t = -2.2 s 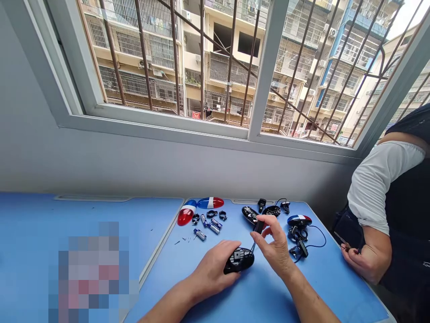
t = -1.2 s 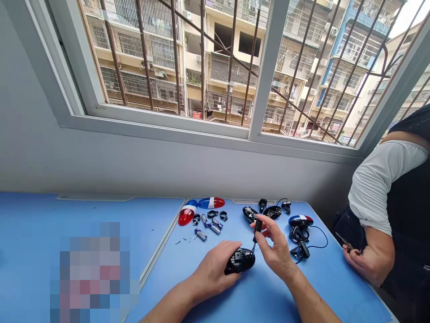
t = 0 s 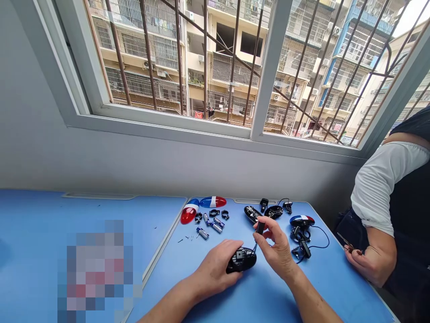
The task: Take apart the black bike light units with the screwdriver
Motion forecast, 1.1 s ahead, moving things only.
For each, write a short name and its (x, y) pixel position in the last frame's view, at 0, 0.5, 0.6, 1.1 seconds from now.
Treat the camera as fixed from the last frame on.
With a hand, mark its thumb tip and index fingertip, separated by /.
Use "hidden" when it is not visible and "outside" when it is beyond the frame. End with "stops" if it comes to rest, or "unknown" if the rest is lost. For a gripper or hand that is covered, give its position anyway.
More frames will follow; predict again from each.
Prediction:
black-handled screwdriver: (259, 233) (261, 230) (263, 229) (271, 235)
left hand: (198, 269)/(209, 255) (199, 270)/(209, 254) (199, 270)/(210, 252) (197, 264)/(204, 247)
right hand: (220, 232)/(220, 219) (223, 230)/(224, 216) (224, 229)/(225, 215) (228, 224)/(236, 219)

